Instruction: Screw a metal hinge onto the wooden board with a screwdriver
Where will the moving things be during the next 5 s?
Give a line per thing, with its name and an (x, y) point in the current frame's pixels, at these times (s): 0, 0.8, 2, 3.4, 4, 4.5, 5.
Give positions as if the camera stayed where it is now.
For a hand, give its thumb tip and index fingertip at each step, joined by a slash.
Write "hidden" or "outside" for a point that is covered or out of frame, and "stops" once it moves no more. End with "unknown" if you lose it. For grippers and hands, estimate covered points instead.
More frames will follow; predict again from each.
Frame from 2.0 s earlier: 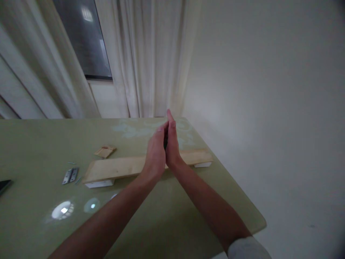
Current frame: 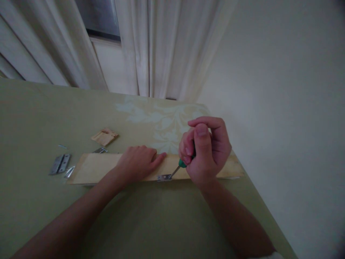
green-handled screwdriver: (183, 162) (179, 165) (184, 173) (197, 170) (183, 171) (177, 170) (178, 169)
right hand: (199, 122)/(193, 125) (187, 160)/(162, 152) (184, 182)/(160, 144) (183, 187)/(176, 168) (171, 185)/(168, 163) (169, 182)/(165, 165) (170, 180)/(165, 160)

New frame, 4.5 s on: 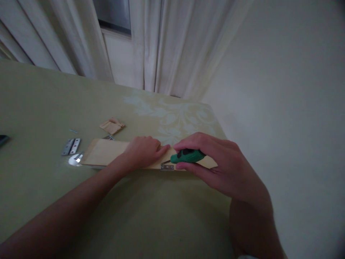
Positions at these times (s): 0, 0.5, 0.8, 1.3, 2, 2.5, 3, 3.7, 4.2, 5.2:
green-handled screwdriver: (184, 157) (186, 157) (185, 156) (186, 157) (200, 153) (196, 153) (195, 149) (241, 160) (231, 217) (243, 210)
left hand: (168, 146)/(154, 153) (169, 146)/(155, 152) (169, 146)/(156, 151) (169, 146)/(154, 154) (168, 145)/(153, 154) (169, 145)/(153, 154) (169, 146)/(153, 154) (169, 144)/(155, 152) (219, 213)/(199, 199) (178, 206)/(171, 205)
right hand: (176, 167)/(174, 151) (177, 165)/(175, 147) (178, 165)/(175, 147) (172, 152)/(184, 154) (192, 140)/(202, 149) (187, 141)/(197, 149) (188, 136)/(196, 143) (241, 128)/(250, 147) (218, 213)/(223, 207) (244, 209)/(253, 217)

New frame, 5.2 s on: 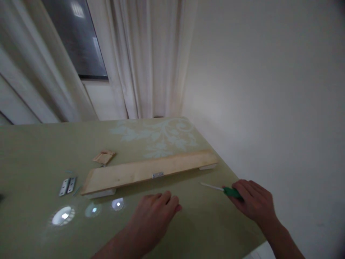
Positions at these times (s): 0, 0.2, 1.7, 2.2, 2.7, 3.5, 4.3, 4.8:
green-handled screwdriver: (225, 190) (234, 178) (189, 185) (194, 176) (194, 176) (193, 175) (193, 175) (194, 164)
left hand: (176, 208)/(171, 211) (141, 196)/(142, 203) (122, 191)/(126, 181) (156, 181)/(162, 178) (157, 179)/(159, 179) (154, 181)/(159, 180) (159, 178)/(161, 175) (155, 180)/(158, 165)
right hand: (225, 188)/(233, 192) (224, 175)/(225, 177) (192, 190)/(188, 182) (194, 180)/(190, 174) (195, 180)/(189, 170) (195, 180)/(190, 169) (196, 179)/(192, 168) (190, 157)/(194, 157)

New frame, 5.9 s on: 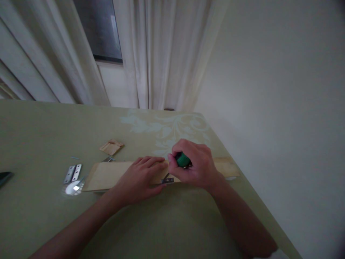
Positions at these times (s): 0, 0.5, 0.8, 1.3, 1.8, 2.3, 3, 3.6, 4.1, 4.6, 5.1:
green-handled screwdriver: (181, 162) (175, 165) (175, 163) (172, 159) (173, 159) (168, 157) (174, 158) (172, 160) (167, 159) (174, 162) (173, 160)
left hand: (162, 184)/(168, 166) (161, 183)/(166, 166) (160, 182)/(165, 168) (171, 171)/(177, 160) (175, 175)/(172, 172) (173, 181)/(176, 161) (174, 179)/(178, 164) (173, 178)/(177, 164) (172, 179)/(178, 159) (172, 179)/(175, 165) (171, 178)/(175, 164)
right hand: (172, 157)/(174, 160) (166, 166)/(169, 166) (166, 163)/(169, 163) (164, 167)/(160, 154) (163, 168)/(158, 145) (166, 167)/(162, 147) (162, 170)/(160, 151) (162, 172)/(159, 151) (161, 174)/(159, 152) (160, 174)/(160, 153) (158, 173)/(158, 153)

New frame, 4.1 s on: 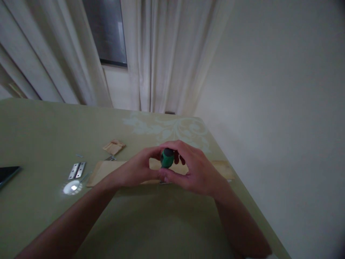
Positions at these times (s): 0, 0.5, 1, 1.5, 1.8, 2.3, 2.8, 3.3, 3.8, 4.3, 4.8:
left hand: (171, 178)/(177, 160) (170, 177)/(174, 165) (170, 177)/(173, 165) (167, 183)/(173, 158) (169, 180)/(172, 159) (168, 175)/(174, 158) (168, 178)/(173, 169) (171, 182)/(174, 168) (172, 175)/(174, 167) (172, 179)/(177, 160) (173, 174)/(176, 162)

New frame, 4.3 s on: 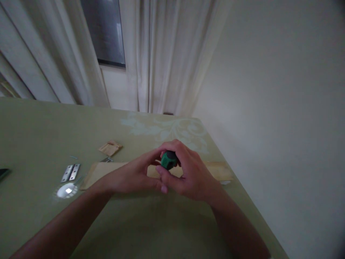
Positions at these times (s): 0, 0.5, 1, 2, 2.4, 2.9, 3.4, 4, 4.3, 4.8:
green-handled screwdriver: (168, 161) (168, 162) (167, 160) (167, 161) (172, 164) (161, 157) (161, 160) (173, 156) (177, 160) (191, 156)
left hand: (170, 181)/(175, 162) (171, 176)/(174, 163) (173, 186)/(175, 154) (174, 193)/(177, 158) (169, 175)/(173, 159) (174, 188)/(178, 152) (174, 186)/(178, 154) (175, 191)/(178, 156) (168, 177)/(163, 163) (159, 180)/(160, 184)
right hand: (159, 169)/(156, 153) (158, 169)/(156, 151) (160, 166)/(154, 152) (162, 168)/(157, 154) (157, 170)/(157, 152) (159, 168)/(159, 145) (160, 170)/(155, 147) (163, 162)/(160, 143) (164, 163)/(165, 142) (183, 145)/(190, 129)

